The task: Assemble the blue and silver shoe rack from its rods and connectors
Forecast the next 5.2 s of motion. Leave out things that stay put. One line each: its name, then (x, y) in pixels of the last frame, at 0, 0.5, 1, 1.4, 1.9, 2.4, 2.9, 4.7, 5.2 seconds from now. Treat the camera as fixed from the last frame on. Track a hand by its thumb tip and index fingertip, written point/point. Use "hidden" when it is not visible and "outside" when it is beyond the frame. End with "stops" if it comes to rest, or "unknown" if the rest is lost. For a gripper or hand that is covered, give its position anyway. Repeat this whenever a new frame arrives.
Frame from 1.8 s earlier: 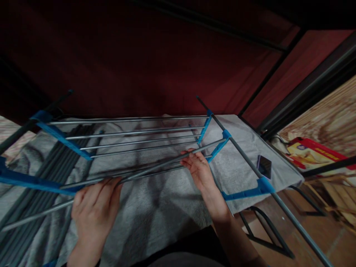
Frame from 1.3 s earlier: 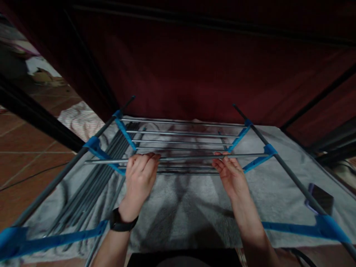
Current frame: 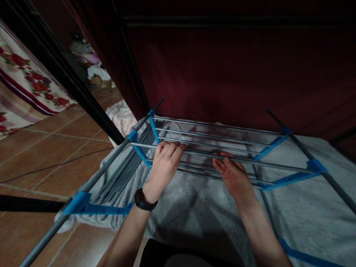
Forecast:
silver metal rod: (205, 154) (205, 154) (207, 154) (208, 153) (208, 152) (209, 154) (210, 155) stops
left hand: (178, 155)/(185, 146) (137, 143)/(140, 132) (134, 142)/(133, 131) (135, 140)/(131, 131) unknown
right hand: (225, 158)/(226, 159) (226, 159)/(227, 163) (226, 158)/(226, 158) (227, 157)/(226, 156) (228, 154)/(227, 155) (226, 156)/(225, 156) (227, 157)/(226, 155) (228, 155)/(225, 152) (230, 159)/(225, 160)

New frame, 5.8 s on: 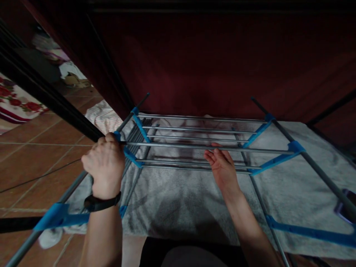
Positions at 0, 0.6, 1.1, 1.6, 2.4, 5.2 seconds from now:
left hand: (123, 143)/(114, 143) (119, 143)/(113, 140) (130, 148)/(125, 134) (155, 172)/(155, 167) (129, 99)/(120, 105) unknown
right hand: (216, 150)/(216, 149) (215, 150)/(215, 151) (207, 173)/(205, 171) (202, 189)/(198, 189) stops

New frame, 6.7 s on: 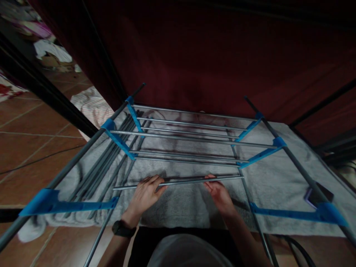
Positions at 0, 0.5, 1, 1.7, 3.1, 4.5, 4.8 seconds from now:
silver metal rod: (179, 182) (187, 182) (191, 185) (194, 187) (186, 184) (182, 182) (181, 182)
left hand: (165, 185)/(164, 185) (168, 186)/(168, 184) (167, 191)/(177, 184) (171, 192)/(178, 187) (164, 189)/(168, 182) (141, 185)/(142, 179) (139, 184)/(140, 179)
right hand: (212, 183)/(211, 177) (225, 181)/(224, 180) (224, 184)/(223, 183) (226, 189)/(225, 186) (231, 181)/(230, 181) (234, 180)/(234, 181) (235, 181)/(235, 182)

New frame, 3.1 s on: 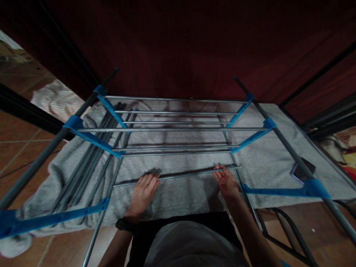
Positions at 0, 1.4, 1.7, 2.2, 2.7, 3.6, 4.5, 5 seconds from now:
left hand: (157, 183)/(160, 177) (132, 183)/(132, 177) (129, 182)/(130, 177) (130, 183)/(131, 177) (129, 182)/(132, 177) (135, 181)/(137, 176) (143, 182)/(142, 178) (143, 183)/(144, 178)

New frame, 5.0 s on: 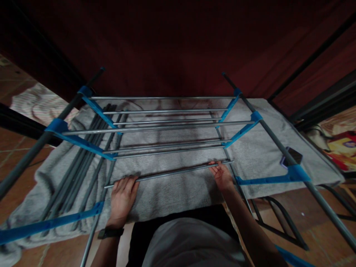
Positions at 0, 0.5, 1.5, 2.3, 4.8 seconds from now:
left hand: (138, 184)/(139, 179) (139, 183)/(139, 178) (139, 183)/(139, 178) (138, 183)/(138, 179) (104, 181)/(101, 181)
right hand: (218, 162)/(219, 166) (217, 163)/(218, 163) (217, 162)/(218, 165) (216, 164)/(217, 163) (226, 163)/(229, 160)

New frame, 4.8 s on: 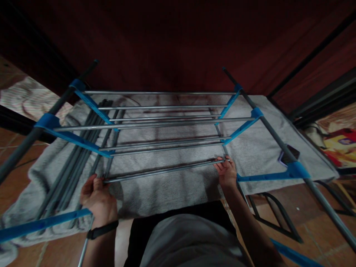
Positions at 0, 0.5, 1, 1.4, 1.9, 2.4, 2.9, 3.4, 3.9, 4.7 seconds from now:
right hand: (225, 160)/(227, 157) (226, 159)/(226, 160) (223, 161)/(222, 160) (222, 160)/(222, 160) (216, 162)/(217, 161) (214, 159)/(216, 162) (215, 158)/(215, 161) (215, 158)/(215, 161) (215, 158)/(215, 161) (212, 162)/(213, 161)

